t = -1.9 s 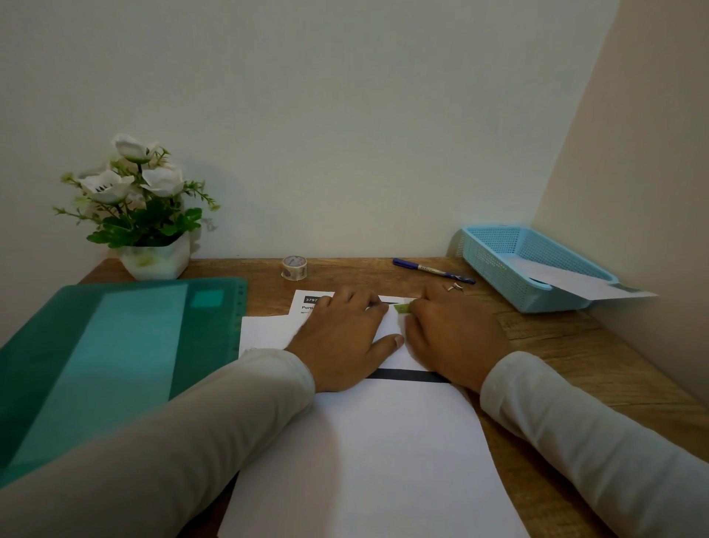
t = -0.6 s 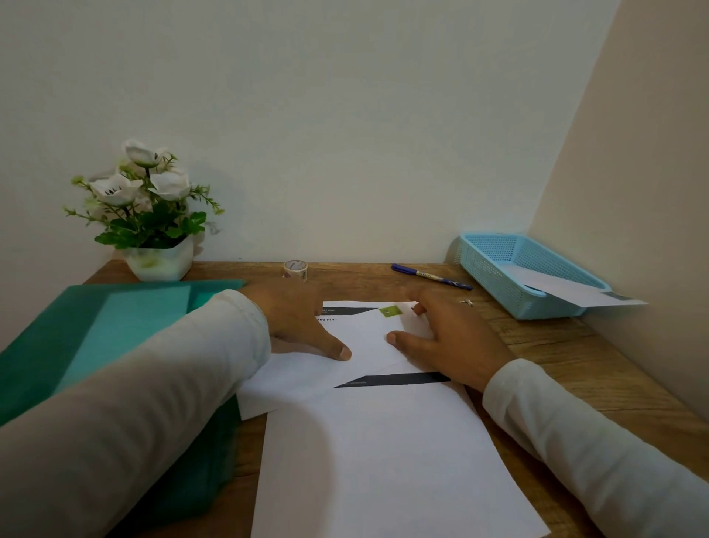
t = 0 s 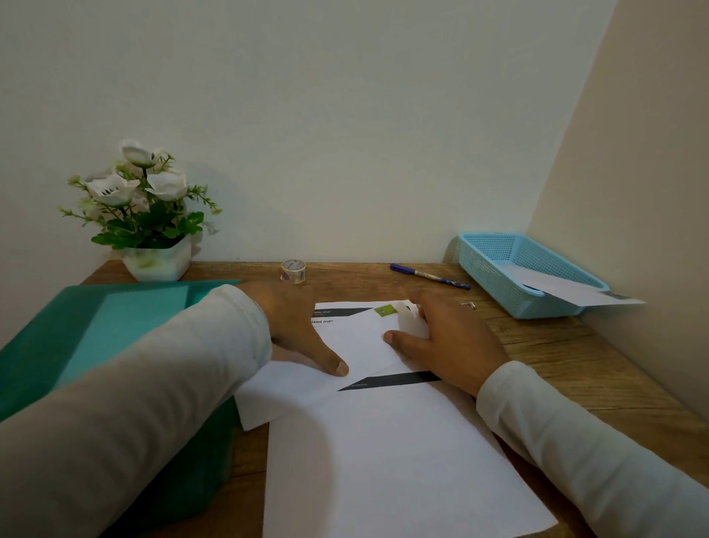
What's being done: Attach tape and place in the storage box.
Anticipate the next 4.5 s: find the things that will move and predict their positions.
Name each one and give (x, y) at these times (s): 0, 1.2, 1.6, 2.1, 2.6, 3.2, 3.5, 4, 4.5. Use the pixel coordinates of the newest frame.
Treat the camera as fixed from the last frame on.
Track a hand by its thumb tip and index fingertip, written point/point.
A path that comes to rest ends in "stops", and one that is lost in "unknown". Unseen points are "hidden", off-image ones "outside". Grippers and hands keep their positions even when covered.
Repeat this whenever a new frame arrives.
white envelope with green tape: (329, 364) (381, 283) (374, 280) (401, 263) (545, 229) (550, 265) (554, 269) (543, 281) (566, 287)
left hand: (352, 368)/(316, 318) (315, 265)/(300, 233) (305, 253)/(303, 245) (330, 219)/(295, 257) (464, 305)/(454, 303) (465, 351)/(459, 331) (465, 351)/(458, 331) (465, 353)/(458, 333) (419, 305)/(407, 282)
right hand: (383, 330)/(410, 296) (461, 259)/(462, 258) (461, 265)/(454, 264) (517, 253)/(516, 251) (646, 269)/(642, 263) (638, 291)/(658, 286) (629, 295)/(640, 279) (635, 292)/(638, 293) (473, 290)/(478, 291)

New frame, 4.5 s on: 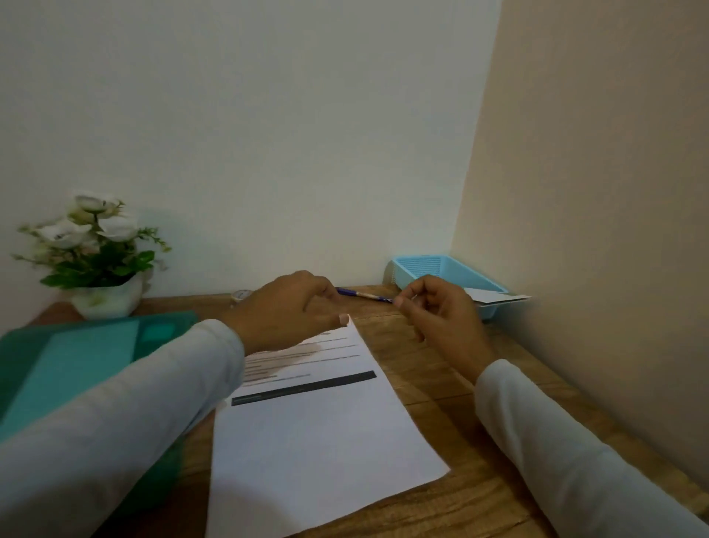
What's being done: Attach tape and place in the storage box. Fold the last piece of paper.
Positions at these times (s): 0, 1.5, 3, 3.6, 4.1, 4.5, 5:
printed sheet of white paper: (312, 414) (312, 399) (318, 394) (314, 387) (317, 368) (311, 377) (314, 371)
left hand: (344, 317)/(337, 299) (275, 341)/(279, 297) (292, 346)/(269, 316) (288, 330)/(285, 306) (300, 332)/(296, 324) (309, 350)/(314, 319) (301, 349)/(278, 316)
right hand: (389, 302)/(393, 302) (325, 333)/(341, 273) (326, 344)/(341, 311) (343, 335)/(345, 309) (336, 328)/(341, 317) (308, 351)/(314, 321) (325, 344)/(348, 311)

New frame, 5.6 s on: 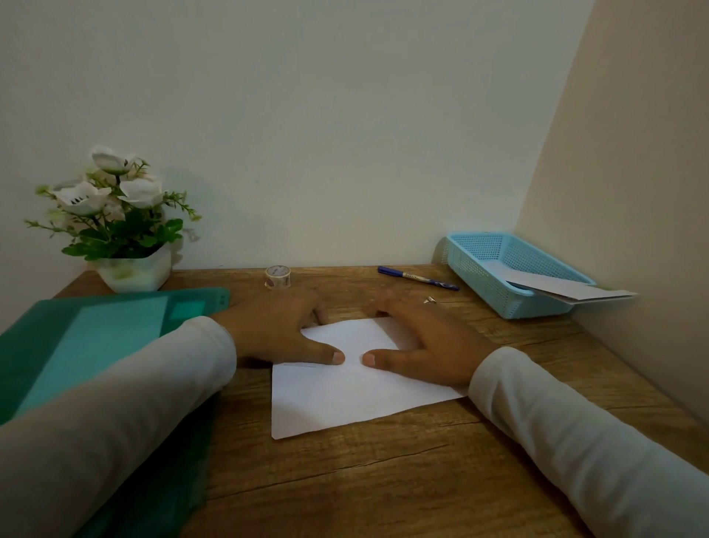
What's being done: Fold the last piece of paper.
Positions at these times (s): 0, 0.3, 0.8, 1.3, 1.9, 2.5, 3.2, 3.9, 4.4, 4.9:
printed sheet of white paper: (354, 373) (355, 370) (359, 382) (359, 311) (353, 333) (351, 331) (340, 333) (325, 264) (301, 213) (321, 201)
left hand: (348, 353)/(333, 324) (346, 357)/(336, 314) (336, 342)/(344, 309) (338, 288)/(338, 280) (355, 339)/(363, 309) (340, 341)/(309, 300) (324, 335)/(312, 313) (322, 185)/(325, 201) (252, 116)/(277, 139) (210, 144)/(219, 125)
right hand: (364, 356)/(366, 307) (369, 348)/(373, 291) (398, 314)/(382, 293) (403, 294)/(400, 288) (355, 340)/(354, 307) (367, 334)/(391, 294) (363, 335)/(377, 298) (324, 208)/(325, 242) (346, 209)/(354, 246) (404, 169)/(395, 173)

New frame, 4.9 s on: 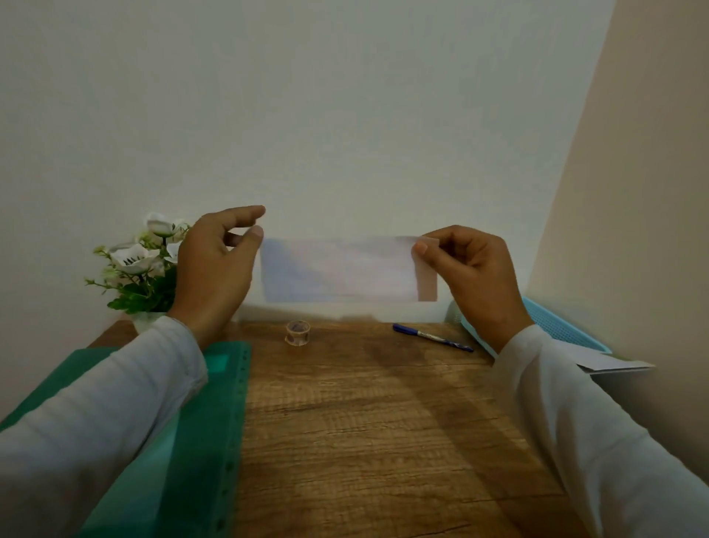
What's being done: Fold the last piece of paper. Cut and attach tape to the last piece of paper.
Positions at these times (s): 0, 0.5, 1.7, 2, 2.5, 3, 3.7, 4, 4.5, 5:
printed sheet of white paper: (348, 270) (360, 291) (333, 297) (327, 299) (356, 362) (367, 380) stops
green plastic snap folder: (127, 438) (127, 438) (127, 438) (127, 438) (127, 438) (127, 438) (127, 438) (127, 438) (127, 438) (116, 469)
left hand: (255, 220)/(263, 204) (347, 260)/(348, 260) (317, 227)/(331, 230) (291, 233)/(305, 237) (300, 335)/(300, 326) (308, 366)/(308, 366) (317, 333)/(313, 333) (218, 400)/(206, 410) (77, 513)/(60, 537) outside/(102, 528)
right hand: (423, 244)/(415, 247) (388, 232)/(375, 220) (368, 294)/(367, 319) (388, 312)/(382, 329) (412, 347)/(408, 357) (418, 366)/(428, 361) (384, 359)/(393, 363) (296, 421)/(302, 416) outside/(123, 528) outside

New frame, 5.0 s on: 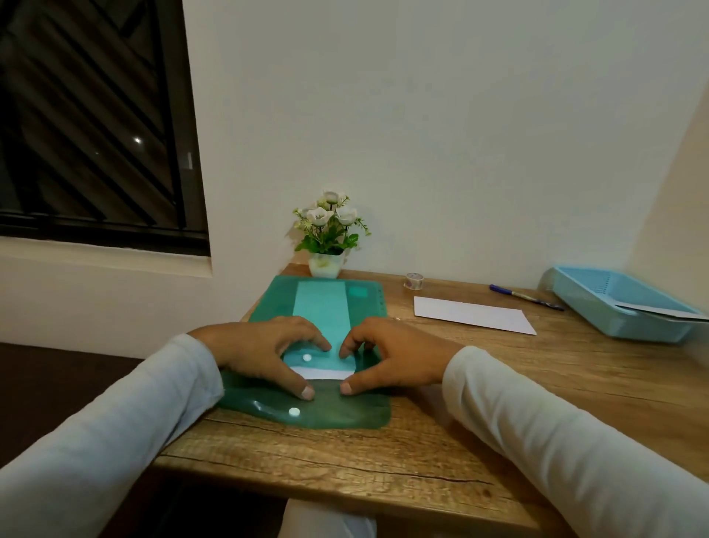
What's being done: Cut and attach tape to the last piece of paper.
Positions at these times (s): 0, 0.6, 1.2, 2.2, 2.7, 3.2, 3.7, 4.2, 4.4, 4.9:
white envelope with yellow flap strip: (321, 319) (321, 319) (321, 319) (320, 314) (320, 345) (328, 341) (340, 295) (426, 187) (427, 204) (419, 243)
green plastic snap folder: (319, 335) (318, 336) (319, 335) (315, 334) (313, 329) (318, 329) (305, 341) (323, 329) stops
left hand: (313, 393)/(331, 349) (314, 386)/(330, 352) (312, 372)/(321, 362) (304, 362)/(307, 361) (308, 374)/(318, 339) (309, 356)/(321, 341) (313, 363)/(315, 346) (325, 329)/(306, 349) (317, 351)/(313, 349) (318, 353)/(318, 345)
right hand: (343, 380)/(341, 353) (334, 371)/(324, 361) (341, 377)/(334, 361) (314, 365)/(325, 357) (320, 327)/(329, 337) (339, 364)/(337, 337) (365, 273)/(359, 286) (478, 176)/(462, 166) (464, 214)/(454, 193) (445, 252)/(437, 235)

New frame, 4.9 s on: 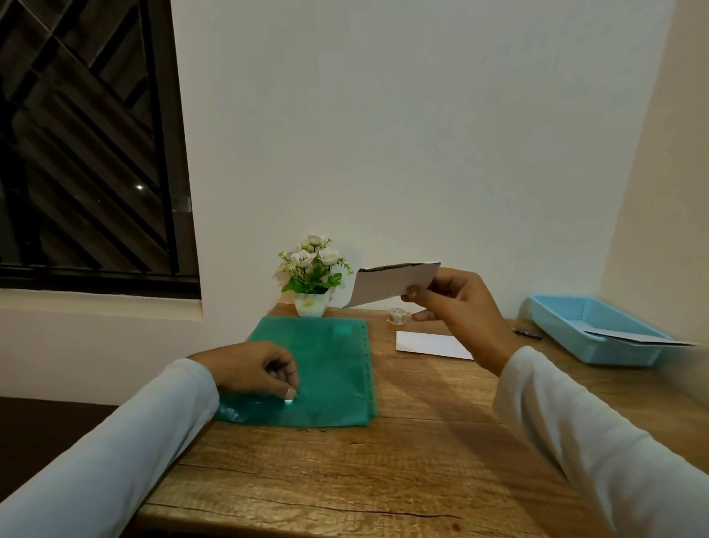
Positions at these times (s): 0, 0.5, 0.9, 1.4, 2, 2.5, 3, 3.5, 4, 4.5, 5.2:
printed sheet of white paper: (445, 346) (445, 346) (445, 346) (445, 346) (445, 346) (445, 346) (459, 311) (480, 323) (486, 298) (491, 308) (482, 311)
white envelope with yellow flap strip: (390, 282) (418, 287) (413, 292) (410, 307) (394, 318) stops
left hand: (299, 392)/(300, 384) (378, 294)/(395, 299) (406, 310)/(405, 290) (410, 327)/(406, 307) (456, 348)/(448, 330) (442, 339)/(437, 343) (438, 339)/(436, 341) (440, 349)/(449, 349) (440, 346)/(446, 336) (437, 346)/(445, 332) (442, 345)/(449, 331)
right hand: (412, 290)/(403, 274) (428, 305)/(420, 289) (471, 287)/(454, 297) (454, 331)/(451, 313) (448, 334)/(451, 324) (470, 331)/(461, 326) (445, 356)/(449, 332) (480, 352)/(473, 343) (494, 296)/(493, 330) (487, 302)/(489, 338) (463, 310)/(468, 351)

